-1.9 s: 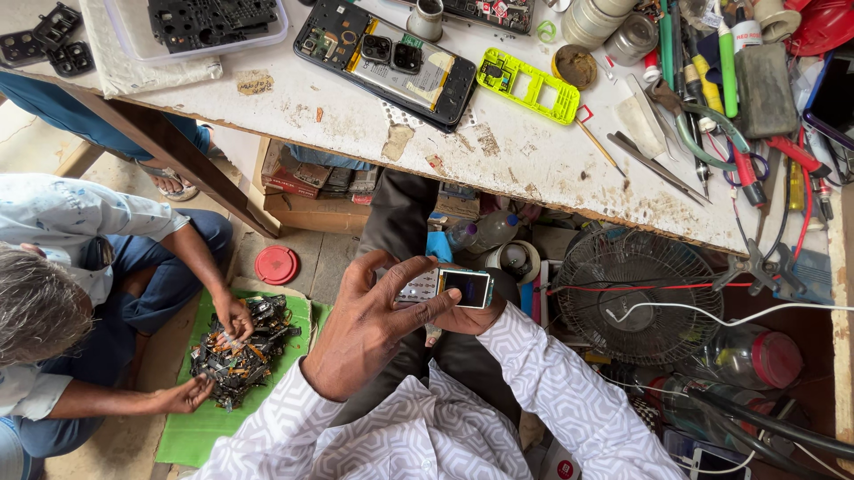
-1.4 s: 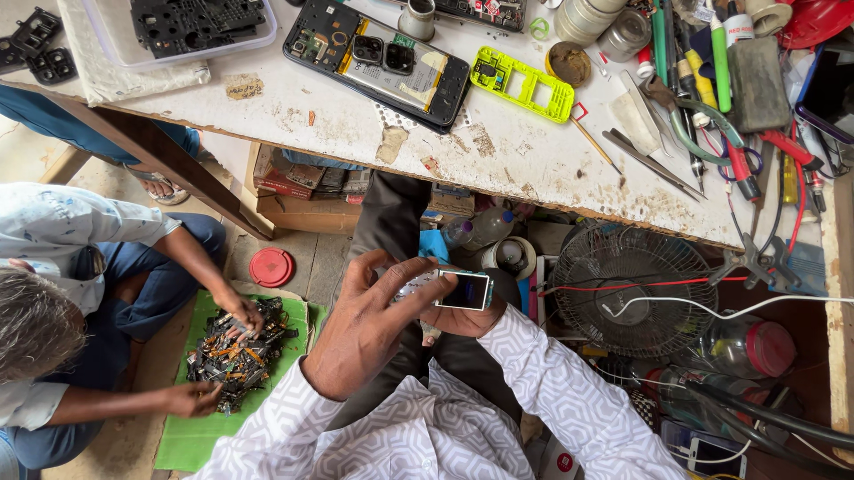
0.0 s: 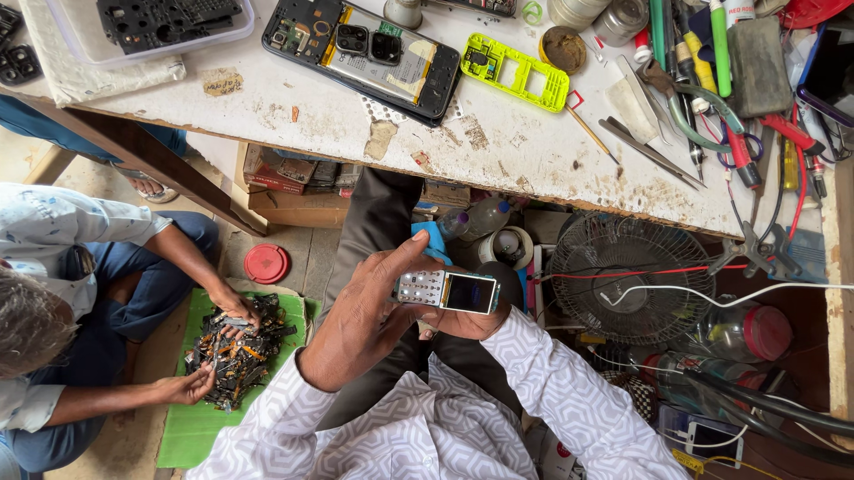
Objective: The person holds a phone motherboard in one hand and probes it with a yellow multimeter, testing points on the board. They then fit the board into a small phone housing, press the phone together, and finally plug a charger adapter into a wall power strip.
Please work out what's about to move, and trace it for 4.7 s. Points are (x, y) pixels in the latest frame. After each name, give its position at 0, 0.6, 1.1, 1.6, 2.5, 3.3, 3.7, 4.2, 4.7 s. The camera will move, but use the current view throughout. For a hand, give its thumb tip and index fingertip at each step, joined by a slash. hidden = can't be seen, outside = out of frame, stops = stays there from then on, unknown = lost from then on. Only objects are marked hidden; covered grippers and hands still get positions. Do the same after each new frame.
blue phone motherboard with screen: (447, 291) (446, 289) (437, 276) (445, 285) (444, 288) (451, 297) stops
left hand: (428, 315)/(419, 234) (420, 312)/(417, 233) (434, 311)/(430, 230) (450, 315)/(460, 268) (452, 320)/(461, 268) (448, 329)/(458, 258) (447, 330)/(459, 266) (455, 326)/(454, 258) (452, 329)/(450, 256)
right hand: (448, 276)/(405, 265) (449, 273)/(406, 261) (452, 279)/(404, 264) (448, 282)/(403, 271) (456, 293)/(402, 257) (449, 292)/(419, 269) stops

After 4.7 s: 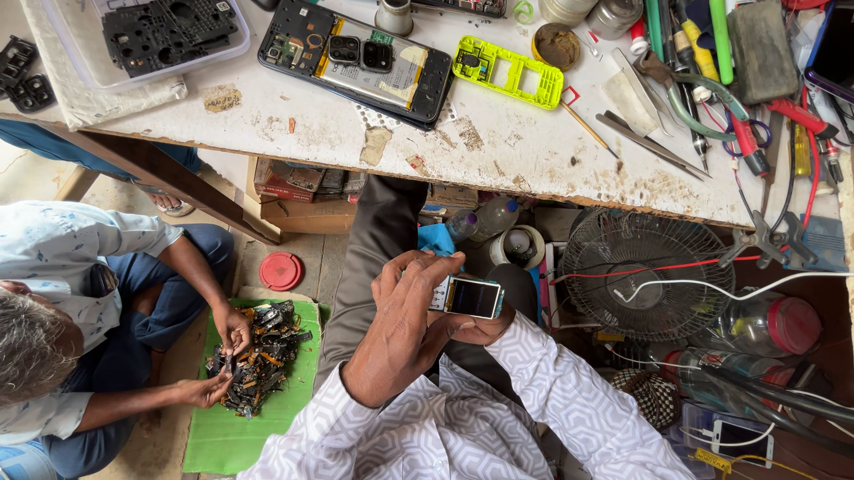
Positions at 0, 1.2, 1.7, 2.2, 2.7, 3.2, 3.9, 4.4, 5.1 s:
blue phone motherboard with screen: (458, 296) (453, 295) (444, 293) (431, 288) (431, 292) (465, 291) (466, 297) stops
left hand: (462, 327)/(456, 254) (460, 324)/(428, 247) (451, 303)/(454, 265) (441, 287)/(451, 273) (447, 289)/(449, 283) (436, 315)/(455, 243) (437, 323)/(450, 250) (436, 325)/(446, 260) (433, 323)/(440, 264)
right hand: (459, 295)/(424, 269) (460, 295)/(414, 264) (449, 298)/(418, 270) (438, 292)/(416, 266) (443, 291)/(406, 264) (475, 288)/(431, 278) (467, 280)/(428, 280) (466, 280)/(428, 285) (465, 282)/(423, 285)

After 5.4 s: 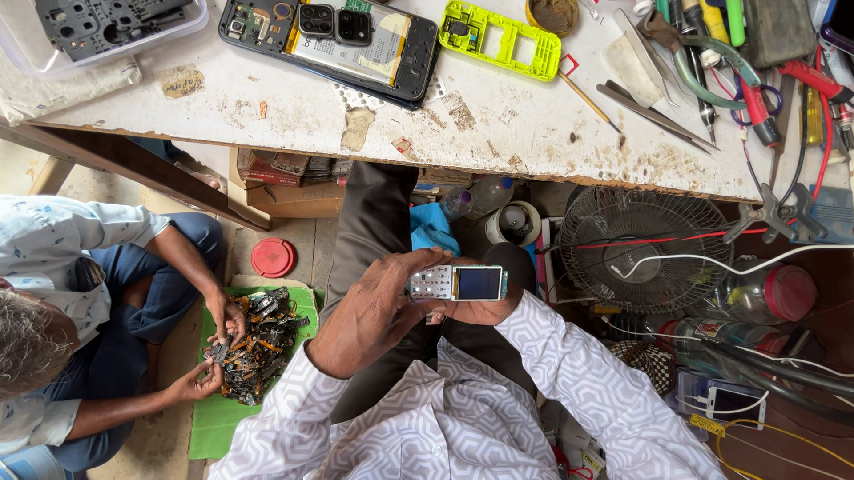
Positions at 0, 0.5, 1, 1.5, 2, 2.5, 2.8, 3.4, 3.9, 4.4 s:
blue phone motherboard with screen: (455, 283) (456, 285) (453, 281) (452, 281) (449, 279) (451, 273) (449, 277) (447, 287) (431, 268) (432, 274)
Samsung phone battery: hidden hidden hidden hidden hidden hidden hidden hidden (473, 260) (501, 127)
left hand: (428, 311)/(434, 252) (434, 310)/(435, 254) (434, 312)/(431, 256) (428, 309)/(428, 259) (426, 304)/(426, 263) (432, 301)/(439, 249) (441, 301)/(452, 248) (439, 311)/(453, 253) (423, 295)/(411, 225) (397, 263)/(423, 213)
right hand: (465, 269)/(421, 270) (448, 252)/(417, 267) (448, 255)/(414, 264) (459, 261)/(413, 265) (458, 268)/(416, 261) (460, 269)/(424, 251) (450, 274)/(428, 252) (451, 282)/(421, 262) (498, 278)/(459, 234) (511, 158)/(518, 118)

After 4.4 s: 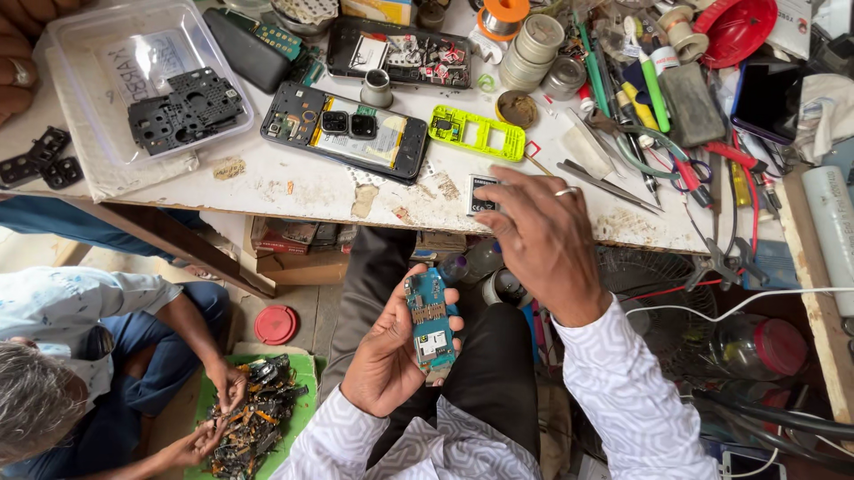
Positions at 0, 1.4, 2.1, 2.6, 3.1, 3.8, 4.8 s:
blue phone motherboard with screen: (430, 320) (449, 335) (442, 335) (441, 333) (439, 333) (432, 300) (499, 296)
metal tweezers: (614, 185) (508, 297) (487, 302) (487, 296) (481, 298) hidden hidden
left hand: (398, 309)/(421, 267) (426, 307)/(454, 283) (420, 305)/(448, 284) (418, 301)/(446, 283) (416, 301)/(443, 282) (423, 310)/(427, 269) (475, 355)/(451, 293)
right hand: (493, 218)/(496, 187) (479, 300)/(488, 289) (459, 299)/(469, 291) (460, 298)/(468, 289) (454, 298)/(462, 289) (443, 328)/(450, 302) (507, 327)/(476, 292)

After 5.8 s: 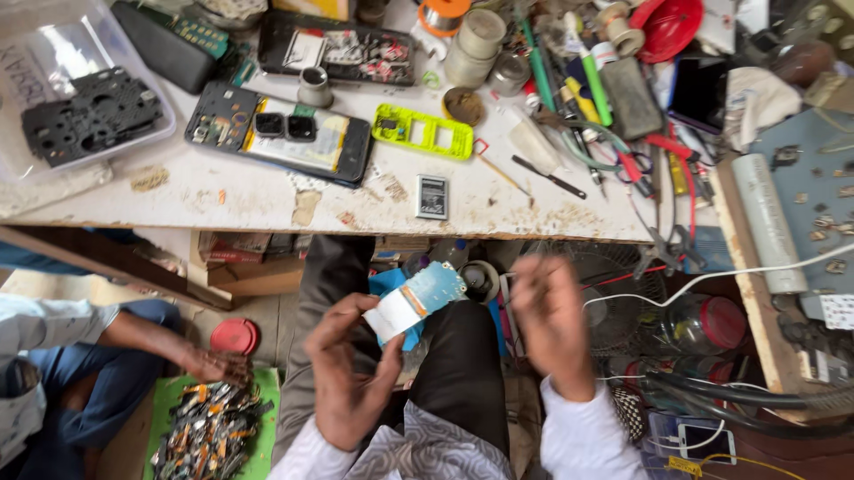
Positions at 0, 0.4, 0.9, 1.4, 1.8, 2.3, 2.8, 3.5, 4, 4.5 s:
blue phone motherboard with screen: (415, 301) (443, 279) (517, 235) (510, 218) (507, 215) (511, 214) (522, 214) (518, 222) stops
metal tweezers: (508, 275) (493, 188) (525, 164) (525, 164) (525, 164) (525, 164) (525, 164) (525, 164) (525, 164) (506, 156)
grey metal spring clamp: (657, 253) (657, 253) (657, 253) (657, 253) (657, 253) (658, 265) (578, 292) (547, 256) (552, 255) (427, 247)
left hand: (403, 341)/(351, 311) (423, 323)/(367, 274) (490, 259)/(481, 195) (492, 240)/(517, 156) (500, 232)/(514, 146) (498, 235)/(516, 140) (502, 237)/(520, 140) (501, 243)/(520, 144) (491, 243)/(514, 144) (448, 255)/(435, 217)
right hand: (521, 281)/(516, 262) (518, 196)/(518, 184) (684, 159)/(691, 135) (687, 284)/(621, 280) (708, 294)/(647, 294) (704, 274)/(673, 281) (612, 325)/(584, 315) (578, 272)/(546, 268) (582, 275)/(566, 267) (529, 175)/(538, 166)

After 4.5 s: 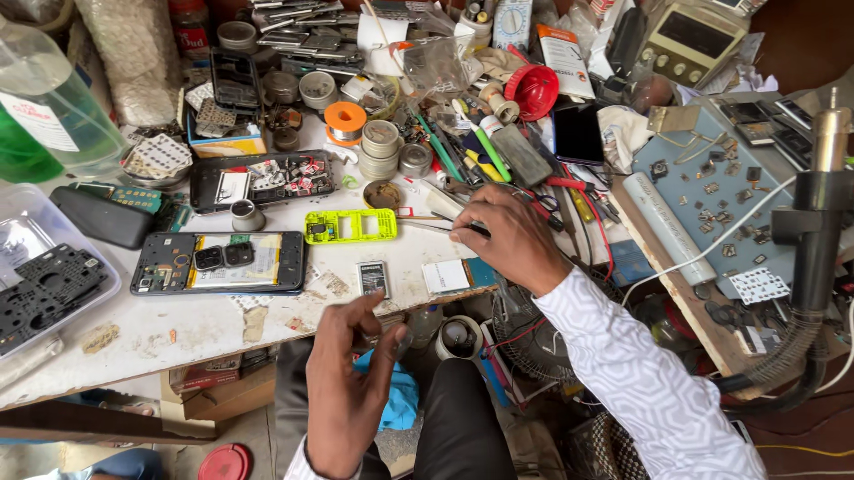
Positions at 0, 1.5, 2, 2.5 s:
grey metal spring clamp: (387, 324) (454, 300) stops
right hand: (456, 238)/(462, 229) outside outside outside

